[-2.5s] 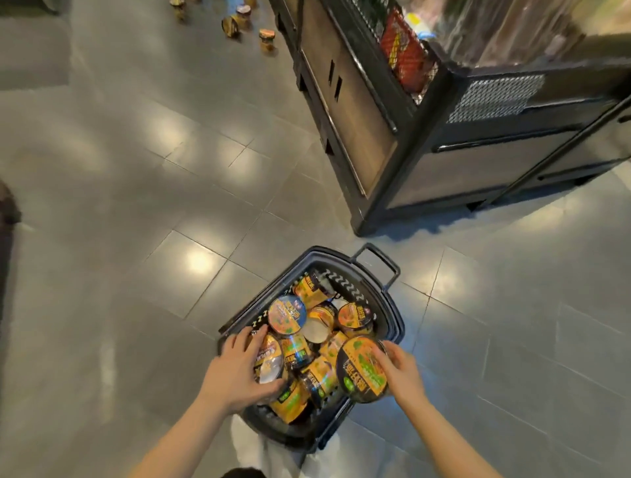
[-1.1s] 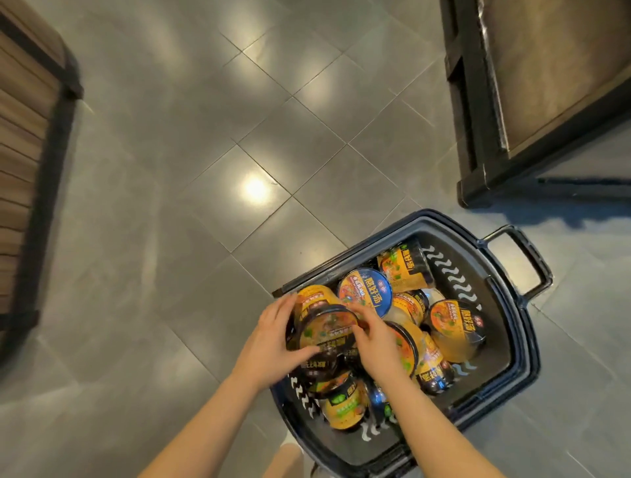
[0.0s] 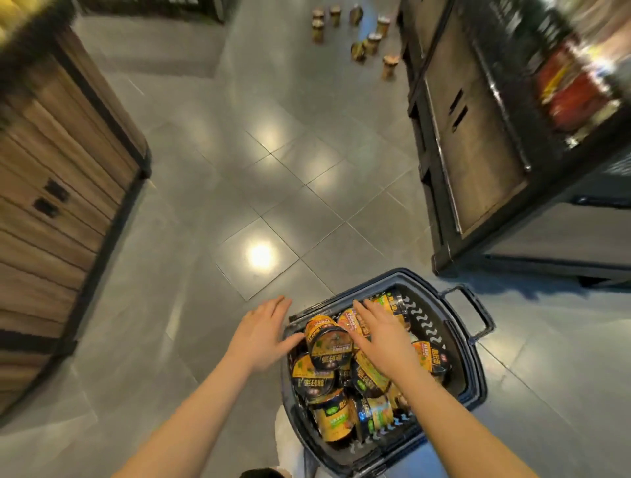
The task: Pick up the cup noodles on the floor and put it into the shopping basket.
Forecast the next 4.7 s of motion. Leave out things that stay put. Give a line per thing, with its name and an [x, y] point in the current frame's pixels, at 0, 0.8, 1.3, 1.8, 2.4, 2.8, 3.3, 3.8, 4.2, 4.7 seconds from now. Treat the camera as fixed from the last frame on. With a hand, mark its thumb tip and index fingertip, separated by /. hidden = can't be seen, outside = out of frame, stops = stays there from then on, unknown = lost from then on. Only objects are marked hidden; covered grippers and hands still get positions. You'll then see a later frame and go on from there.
left hand: [306, 335]/[291, 291] [91, 142]/[97, 100] [116, 42]/[127, 28] outside outside outside outside outside outside outside
right hand: [350, 325]/[357, 296] [213, 146]/[229, 105] [200, 52]/[213, 29] outside outside outside outside outside outside outside

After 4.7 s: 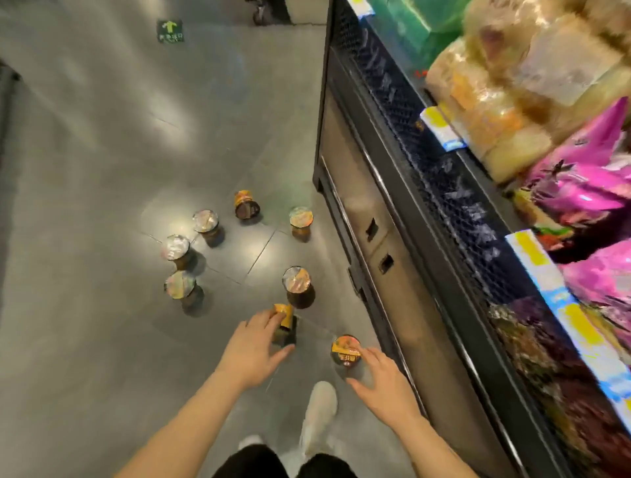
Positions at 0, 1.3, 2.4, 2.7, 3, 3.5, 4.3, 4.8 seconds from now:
yellow and green cup noodles with black rim: [284, 317] [284, 317] [246, 275] [212, 284] [157, 331] outside hidden hidden
yellow cup noodles with orange and black lid: [346, 352] [331, 336] [307, 276] [302, 291] [275, 360] outside hidden hidden
left hand: [295, 347]/[284, 316] [288, 338]/[284, 321] [253, 293]/[241, 249] [223, 304]/[207, 234] [150, 383]/[159, 266] outside/[72, 429] unknown
right hand: [347, 376]/[357, 342] [321, 347]/[325, 316] [297, 294]/[301, 243] [290, 313]/[301, 248] [244, 385]/[281, 298] outside unknown

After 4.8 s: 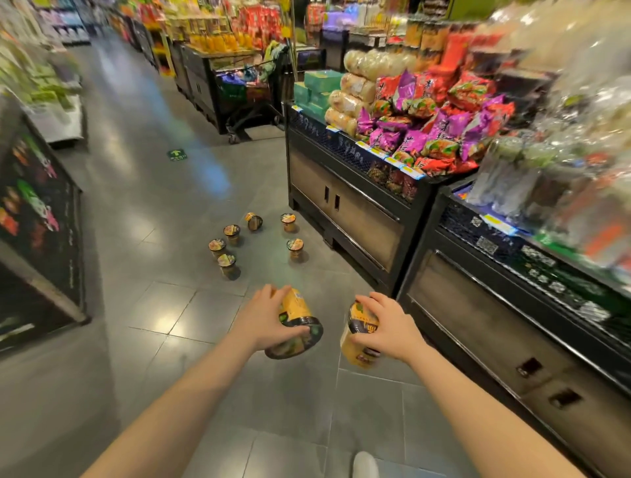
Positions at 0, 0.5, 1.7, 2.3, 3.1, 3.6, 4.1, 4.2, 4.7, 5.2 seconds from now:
yellow and green cup noodles with black rim: [294, 322] [369, 420] hidden hidden hidden hidden hidden hidden hidden hidden
yellow cup noodles with orange and black lid: [362, 333] [468, 443] hidden hidden hidden hidden hidden hidden hidden hidden
left hand: [311, 327]/[291, 283] [390, 427]/[353, 357] unknown
right hand: [351, 333]/[357, 294] [454, 445]/[447, 378] unknown

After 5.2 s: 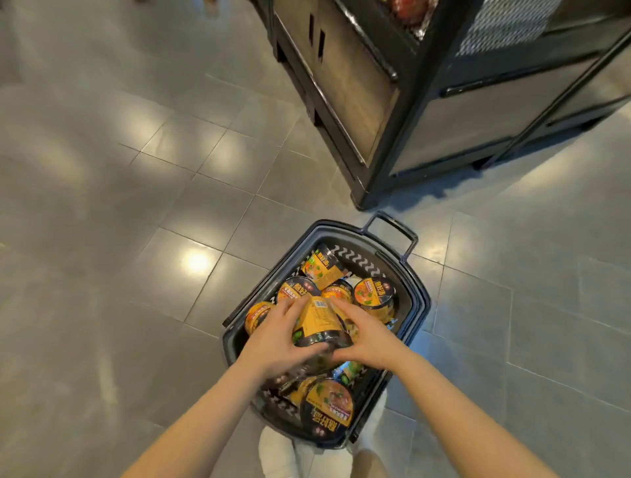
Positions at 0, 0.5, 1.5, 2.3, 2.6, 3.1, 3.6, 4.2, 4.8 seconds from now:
yellow and green cup noodles with black rim: [319, 325] [368, 267] [362, 270] [362, 270] hidden hidden hidden hidden hidden
left hand: [331, 343]/[309, 291] [350, 270]/[331, 251] [303, 274]/[282, 254] outside outside outside outside outside outside
right hand: [325, 358]/[328, 295] [372, 283]/[364, 246] [350, 266]/[342, 237] outside outside outside outside outside outside

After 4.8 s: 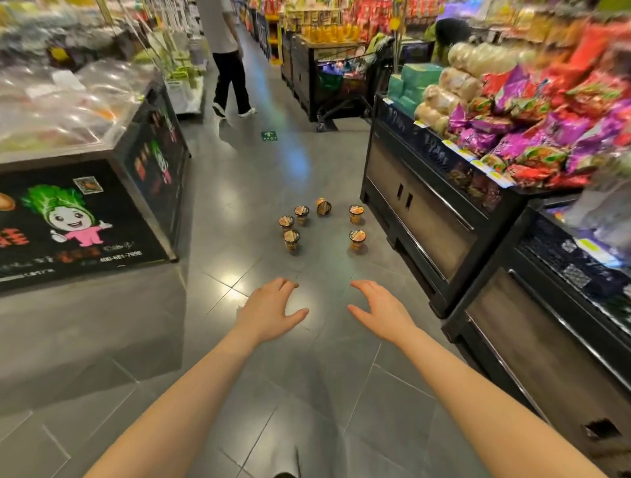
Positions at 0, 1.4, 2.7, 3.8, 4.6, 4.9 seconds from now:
yellow cup noodles with orange and black lid: [357, 239] [357, 239] [356, 240] [296, 225] [283, 257] [278, 227]
yellow cup noodles with green-labelled black lid: [292, 239] [292, 239] [292, 239] [292, 239] [288, 235] [294, 208]
left hand: [308, 309]/[296, 285] [338, 162]/[332, 164] [330, 228]/[327, 231] [302, 223]/[289, 221] [290, 251]/[276, 251] [286, 218]/[274, 221]
right hand: [349, 304]/[351, 280] [363, 165]/[365, 159] [350, 236]/[353, 227] [296, 210]/[290, 211] [288, 236]/[283, 234] [291, 205]/[287, 204]

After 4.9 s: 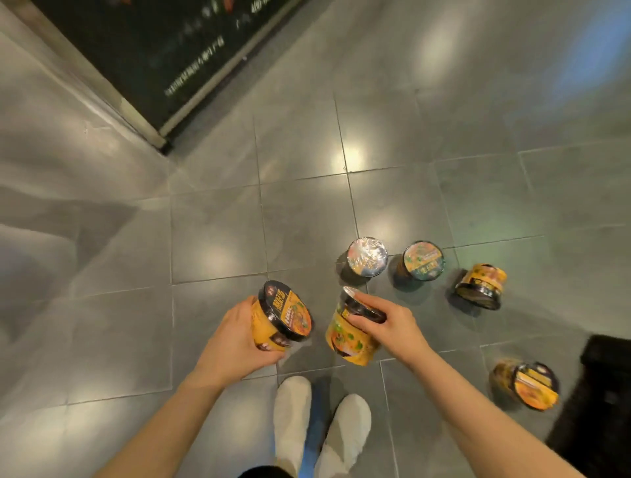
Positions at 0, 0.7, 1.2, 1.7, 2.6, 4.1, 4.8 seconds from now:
yellow cup noodles with orange and black lid: [280, 316] outside hidden hidden hidden hidden hidden

